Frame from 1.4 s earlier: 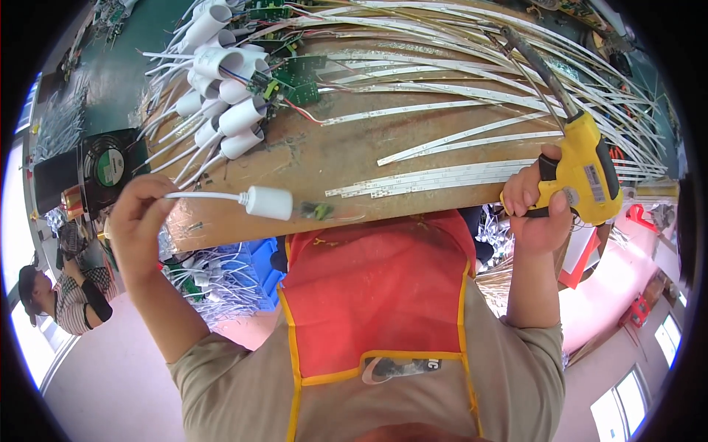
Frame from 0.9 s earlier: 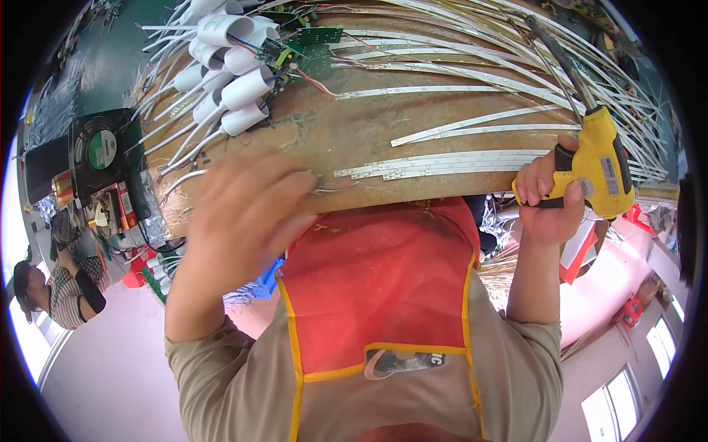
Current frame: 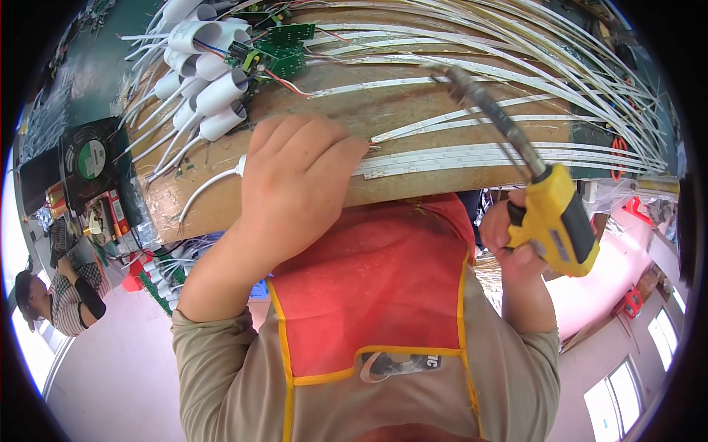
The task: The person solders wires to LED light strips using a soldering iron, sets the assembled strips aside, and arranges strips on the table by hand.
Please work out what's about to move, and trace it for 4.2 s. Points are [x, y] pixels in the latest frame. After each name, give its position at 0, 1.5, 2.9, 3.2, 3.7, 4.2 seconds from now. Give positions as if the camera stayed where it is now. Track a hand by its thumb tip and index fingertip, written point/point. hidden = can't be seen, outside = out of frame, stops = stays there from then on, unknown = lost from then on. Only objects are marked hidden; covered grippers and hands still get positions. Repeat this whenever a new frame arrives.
yellow soldering gun: [550, 204] [490, 232] stops
right hand: [519, 262]/[504, 181] [458, 273]/[475, 273] [465, 269]/[475, 268] [465, 269]/[474, 266] [464, 270]/[474, 268] [458, 272]/[471, 269]

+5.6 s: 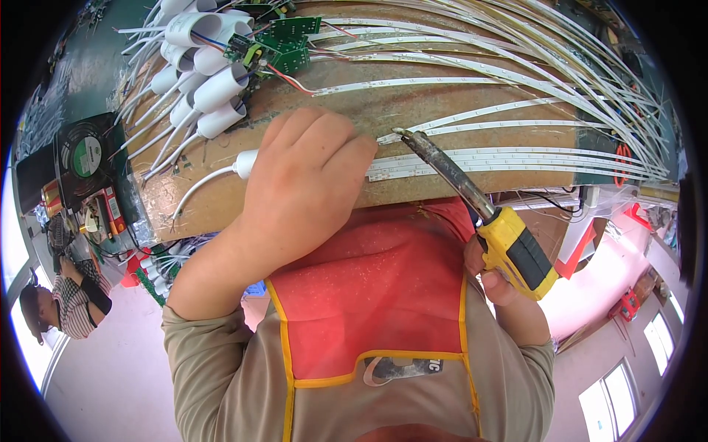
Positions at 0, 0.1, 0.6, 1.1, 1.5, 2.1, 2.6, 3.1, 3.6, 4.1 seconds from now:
yellow soldering gun: [504, 234] [504, 234] [504, 234] [502, 234] [496, 231] [494, 222] [493, 220] [497, 221] [489, 207] [493, 208]
white end cap with cable and driver board: [246, 165] [245, 165] [245, 165] [235, 163] [231, 164] [230, 163] [229, 163] [231, 162] [231, 162] hidden
white LED strip: [467, 115] [467, 115] [467, 115] [460, 100] [454, 98] [454, 97] [454, 97] [453, 97] [452, 97] hidden
left hand: [353, 169]/[366, 149] [353, 168]/[366, 148] [352, 166]/[365, 148] [340, 150]/[355, 128] [335, 147]/[349, 123] [335, 147]/[350, 128] [335, 134]/[346, 121] [337, 143]/[350, 124] [338, 141]/[350, 123] unknown
right hand: [471, 276]/[475, 264] [471, 276]/[475, 263] [471, 275]/[477, 267] [470, 275]/[475, 267] [463, 273]/[474, 268] [465, 260]/[470, 258] [463, 261]/[469, 258] [463, 265]/[468, 253] [463, 263]/[461, 219] [466, 267]/[466, 213]

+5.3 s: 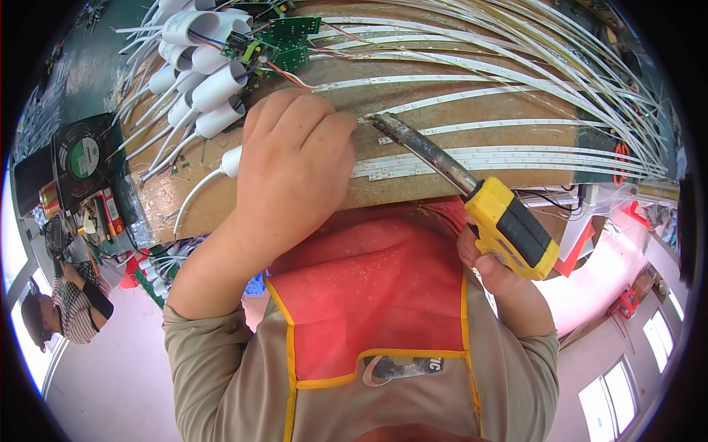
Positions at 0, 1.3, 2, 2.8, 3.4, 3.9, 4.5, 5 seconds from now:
yellow soldering gun: [493, 207] [604, 164] [605, 162] [602, 141] [594, 139] [607, 143] [611, 143] [615, 141]
white end cap with cable and driver board: [232, 161] [232, 162] [230, 161] [217, 142] stops
white end cap with cable and driver board: hidden hidden hidden hidden hidden [270, 175] [212, 208] [220, 201]
white end cap with cable and driver board: hidden hidden hidden hidden hidden [235, 131] [194, 182] [194, 182]
white LED strip: [457, 96] [459, 97] [462, 95] [433, 91] stops
left hand: [337, 140]/[351, 123] [337, 134]/[353, 122] [338, 139]/[352, 123] outside unknown
right hand: [468, 261]/[466, 221] [566, 210]/[561, 134] [570, 208]/[561, 133] [575, 175]/[561, 121] [566, 181]/[551, 118] [585, 183]/[567, 119] [589, 178]/[570, 117] [594, 178]/[571, 116]

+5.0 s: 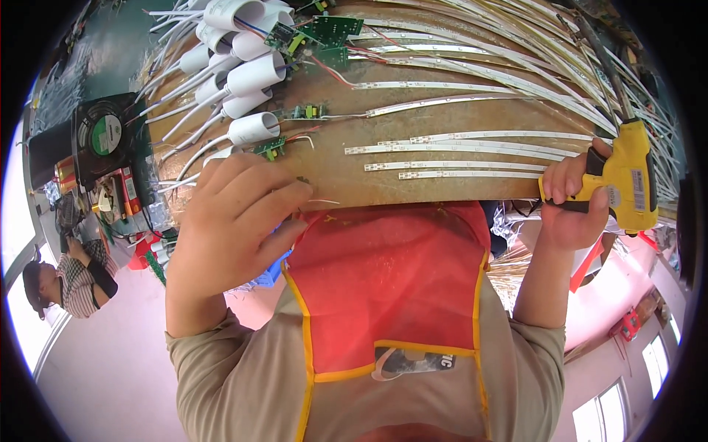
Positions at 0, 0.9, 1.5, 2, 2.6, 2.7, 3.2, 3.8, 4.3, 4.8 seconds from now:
yellow soldering gun: [629, 160] [577, 215] [514, 239] [509, 247] [502, 251] [502, 251] [498, 249] [495, 246] [506, 249] [504, 247]
white end cap with cable and driver board: [248, 186] [267, 174] [265, 173] [271, 172] [273, 172] [273, 172] [273, 170] [272, 169] [271, 170] hidden
left hand: [295, 217]/[303, 191] [366, 175]/[388, 150] [368, 154]/[384, 138] [382, 147]/[385, 141] stops
right hand: [608, 194]/[590, 132] [538, 270]/[533, 187] [476, 279]/[481, 261] [476, 283]/[479, 274] [468, 285]/[480, 284] [468, 286]/[480, 285] [464, 283]/[476, 285] [463, 282]/[473, 281] [471, 280]/[478, 279] [470, 279]/[478, 277]

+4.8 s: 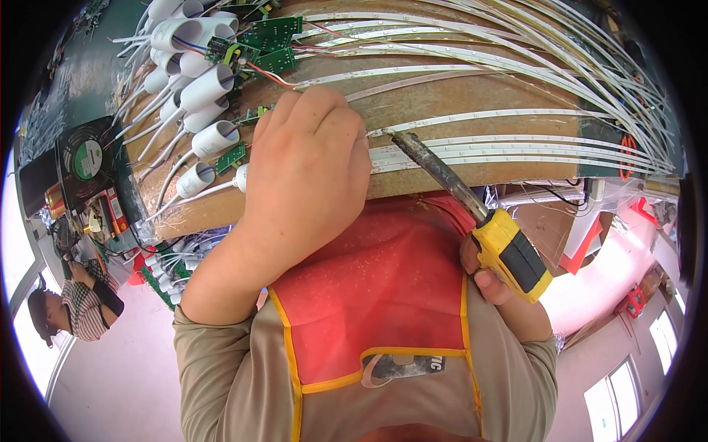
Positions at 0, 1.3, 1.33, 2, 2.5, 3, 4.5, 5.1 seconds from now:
right hand: [463, 272]/[472, 268] [460, 271]/[471, 271] [460, 270]/[472, 271] [462, 273]/[471, 268] [475, 269]/[477, 249] [464, 273]/[472, 267] stops

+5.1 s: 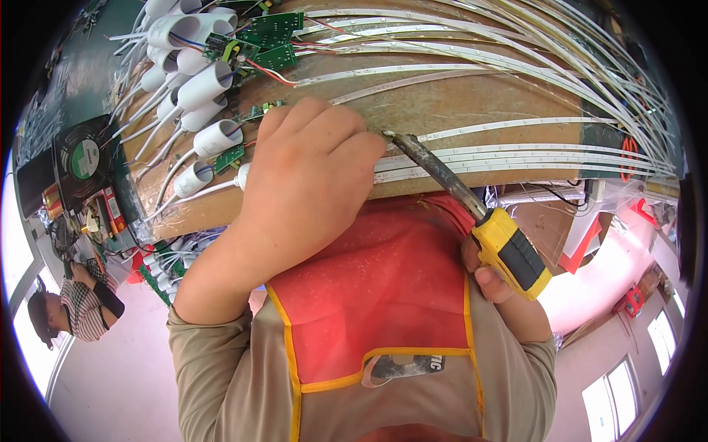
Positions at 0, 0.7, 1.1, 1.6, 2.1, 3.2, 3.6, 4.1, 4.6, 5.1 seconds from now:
yellow soldering gun: [497, 234] [499, 235] [498, 232] [499, 231] [498, 230] [499, 234] [498, 228] [493, 224] [531, 220] [597, 177]
white end cap with cable and driver board: [218, 138] [218, 138] [218, 138] [200, 142] stops
white end cap with cable and driver board: [243, 177] [232, 175] hidden hidden hidden [232, 176] [234, 175] [234, 175] [231, 174] [227, 172]
white LED strip: [427, 77] [427, 77] [427, 77] [406, 75] [398, 77] stops
white LED strip: [492, 125] [481, 107] [480, 107] [480, 107] [480, 107] [473, 108] [475, 110] [471, 109] [466, 106] [460, 103]
left hand: [361, 158]/[370, 151] [344, 139]/[353, 133] [340, 149]/[349, 130] [330, 142]/[331, 132] [329, 142]/[330, 129] [343, 129]/[344, 126] stops
right hand: [464, 270]/[472, 268] [466, 267]/[472, 264] [466, 265]/[470, 259] [466, 265]/[470, 259] [463, 264]/[471, 261] [462, 268]/[471, 263] [463, 271]/[473, 268] [459, 266]/[470, 265] [491, 269]/[485, 230] [556, 219]/[554, 145]

